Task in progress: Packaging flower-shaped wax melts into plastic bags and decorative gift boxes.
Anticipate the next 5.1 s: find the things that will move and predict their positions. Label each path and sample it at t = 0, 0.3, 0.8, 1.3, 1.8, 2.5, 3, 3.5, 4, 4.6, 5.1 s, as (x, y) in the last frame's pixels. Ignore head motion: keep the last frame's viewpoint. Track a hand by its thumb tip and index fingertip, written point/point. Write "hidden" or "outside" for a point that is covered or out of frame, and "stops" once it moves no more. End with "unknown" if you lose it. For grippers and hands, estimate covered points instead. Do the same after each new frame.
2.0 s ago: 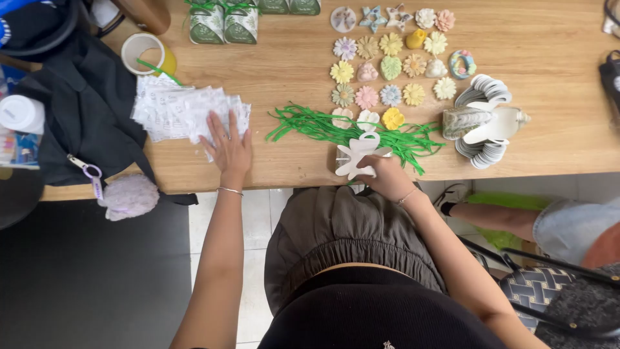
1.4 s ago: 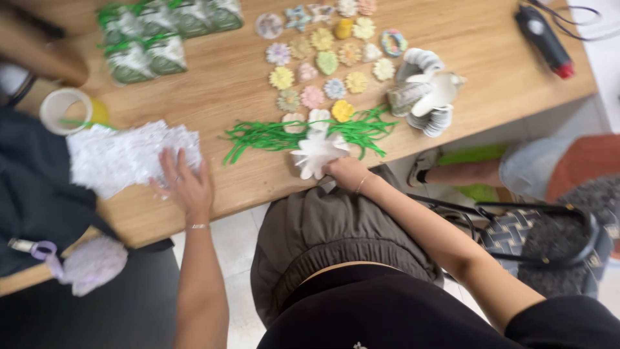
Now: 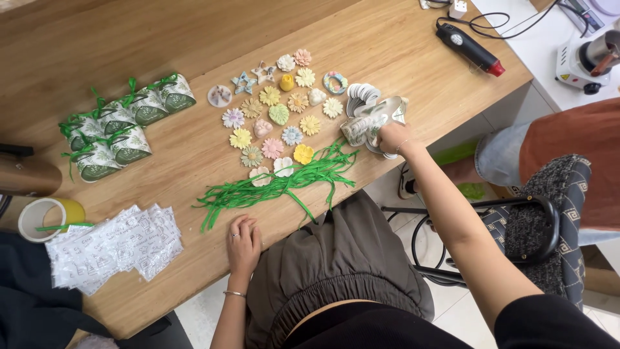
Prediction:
unfolded green-and-white gift box blank: (378, 117) (376, 119) (373, 119) (372, 117) (395, 87) (399, 110) (380, 104) (372, 116) stops
green-and-white petal-fold gift box: (130, 145) (130, 145) (130, 145) (130, 145) (130, 145) (130, 145) (130, 145) (130, 145) (130, 145) (128, 140) (263, 201)
single green ribbon: (122, 131) (122, 131) (122, 131) (122, 131) (122, 131) (122, 131) (122, 131) (122, 131) (122, 131) (127, 129) (260, 186)
left hand: (256, 228)/(253, 222) (256, 227)/(253, 223) (255, 227)/(253, 223) (254, 226)/(252, 222) (255, 226)/(253, 223) (256, 225)/(253, 222) (255, 225)/(252, 222) (254, 227)/(252, 224) (184, 179)/(176, 175) (114, 141)/(113, 136) (251, 205)/(251, 200)
right hand: (384, 145)/(379, 145) (375, 137)/(375, 119) (379, 140)/(376, 135) (375, 152)/(369, 151) (394, 119)/(385, 112) (389, 129)/(379, 124) (376, 132)/(360, 121) (367, 140)/(374, 136) (313, 187)/(310, 180) (282, 210)/(277, 203) (269, 198)/(251, 177)

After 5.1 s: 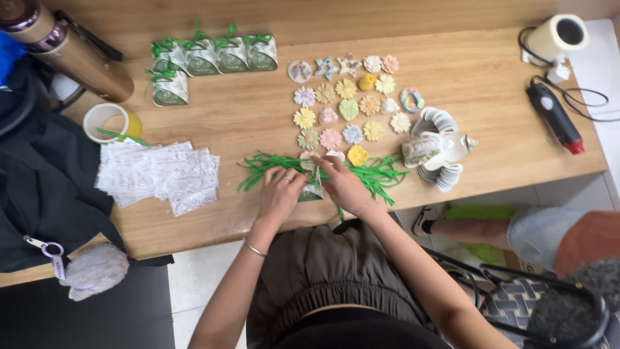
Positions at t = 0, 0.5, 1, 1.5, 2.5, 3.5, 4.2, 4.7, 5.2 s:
green-and-white petal-fold gift box: (308, 184) (319, 203) (319, 204) (318, 207) (321, 206) (323, 207) stops
single green ribbon: (311, 170) (323, 192) (319, 193) (316, 194) (315, 196) (315, 198) (337, 191) (332, 175) (331, 177)
left hand: (303, 183)/(305, 179) (318, 204)/(314, 197) (320, 204)/(312, 200) (317, 207)/(314, 200) (320, 206)/(313, 201) (320, 207)/(312, 202) (358, 209)/(347, 162) (280, 175)/(275, 181) (305, 185)/(294, 169)
right hand: (323, 183)/(315, 157) (339, 168)/(336, 171) (321, 208)/(326, 203) (322, 202)/(326, 198) (321, 197)/(321, 193) (328, 192)/(329, 195) (338, 193)/(333, 193) (391, 172)/(394, 173) (370, 179)/(375, 167)

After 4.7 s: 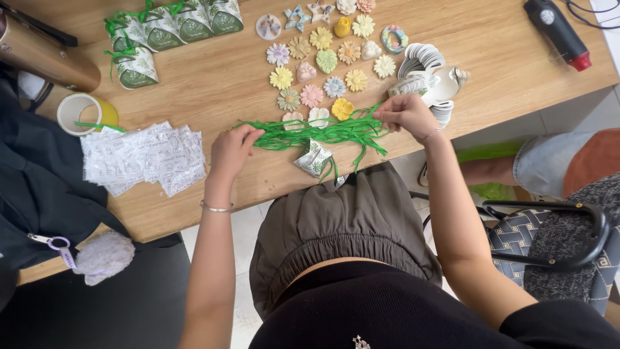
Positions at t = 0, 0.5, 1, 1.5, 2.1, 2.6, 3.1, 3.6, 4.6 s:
green-and-white petal-fold gift box: (314, 160) (314, 160) (316, 159) (314, 160) (307, 161) (306, 163) (311, 155) (308, 156) (303, 149)
clear printed plastic bag: hidden hidden hidden hidden hidden hidden (314, 156) (313, 154) (309, 131)
pale yellow-green flower wax melt: hidden hidden hidden hidden hidden hidden (313, 157) (311, 154) (307, 130)
left hand: (261, 131)/(258, 139) (290, 140)/(276, 125) (322, 160)/(315, 157) (317, 158)/(311, 143) (308, 182)/(302, 177) (306, 175)/(301, 169) (312, 171)/(289, 146) (316, 178)/(287, 141) (310, 139)/(300, 124)
right hand: (376, 114)/(378, 114) (358, 128)/(362, 114) (325, 148)/(323, 144) (319, 147)/(324, 146) (307, 171)/(308, 142) (308, 160)/(313, 147) (340, 135)/(338, 126) (317, 165)/(316, 135) (319, 136)/(319, 121)

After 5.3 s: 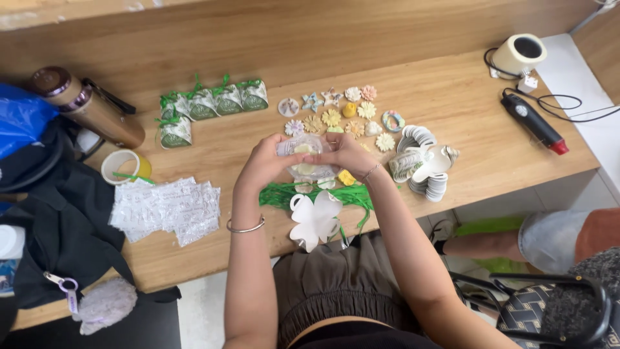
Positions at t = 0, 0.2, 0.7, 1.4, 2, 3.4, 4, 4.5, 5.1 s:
clear printed plastic bag: (306, 155) (298, 125) (302, 117) (311, 120) (326, 128) (307, 180) (310, 183) (311, 189) (310, 191)
pale yellow-green flower wax melt: (304, 151) (299, 130) (301, 121) (309, 120) (329, 129) (341, 117) (343, 113) (350, 126) (350, 135)
left hand: (304, 155)/(295, 146) (298, 120)/(294, 113) (291, 116)/(283, 109) (300, 122)/(294, 115) (315, 125)/(306, 108) (349, 141)/(334, 100) (348, 140)/(336, 93) (353, 153)/(341, 110) (355, 159)/(339, 128)
right hand: (310, 161)/(312, 149) (311, 120)/(313, 120) (329, 118)/(337, 116) (352, 113)/(337, 107) (343, 127)/(335, 127) (353, 128)/(342, 102) (355, 126)/(345, 99) (341, 132)/(337, 103) (349, 126)/(345, 119)

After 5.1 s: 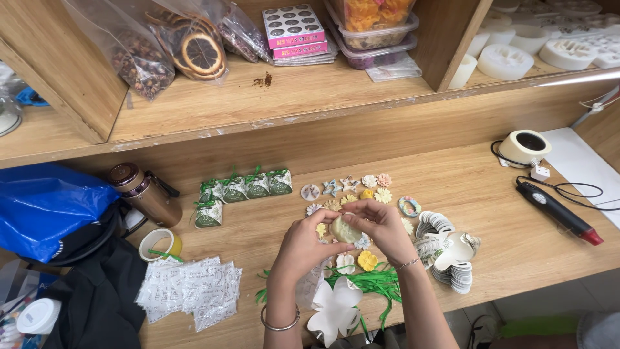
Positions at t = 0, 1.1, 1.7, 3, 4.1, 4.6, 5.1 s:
clear printed plastic bag: (310, 283) (315, 275) (320, 274) (344, 279) (328, 273) (325, 267) (312, 270)
pale yellow-green flower wax melt: (347, 228) (334, 211) (330, 207) (361, 198) (355, 212) (343, 206) (343, 208)
left hand: (353, 250)/(338, 220) (347, 228)/(323, 203) (344, 221)/(316, 204) (369, 223)/(349, 184) (356, 223)/(343, 200) (343, 213)/(332, 194) (332, 214)/(332, 196)
right hand: (348, 217)/(344, 211) (352, 214)/(357, 199) (363, 205)/(363, 194) (361, 207)/(362, 184) (374, 193)/(341, 211) (349, 211)/(351, 180) (339, 228)/(342, 190)

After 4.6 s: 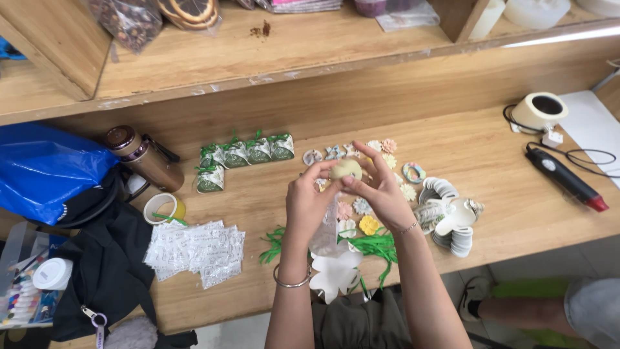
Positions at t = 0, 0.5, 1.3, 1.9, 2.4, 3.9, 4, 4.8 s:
clear printed plastic bag: (325, 233) (313, 236) (308, 237) (308, 237) (301, 240) (299, 248) (299, 247) (290, 242)
pale yellow-green flower wax melt: (346, 173) (345, 174) (341, 172) (334, 172) (339, 167) (331, 187) (332, 187) (322, 174)
left hand: (346, 180)/(334, 160) (334, 180)/(335, 162) (344, 193)/(332, 165) (336, 186)/(325, 167) (328, 183)/(326, 180) (338, 209)/(323, 176) (337, 209)/(324, 178) (324, 192)/(315, 166)
right hand: (352, 177)/(355, 145) (341, 195)/(345, 156) (344, 186)/(344, 161) (344, 188)/(338, 161) (359, 168)/(343, 164) (333, 205)/(332, 174) (334, 204)/(334, 176) (335, 187)/(339, 172)

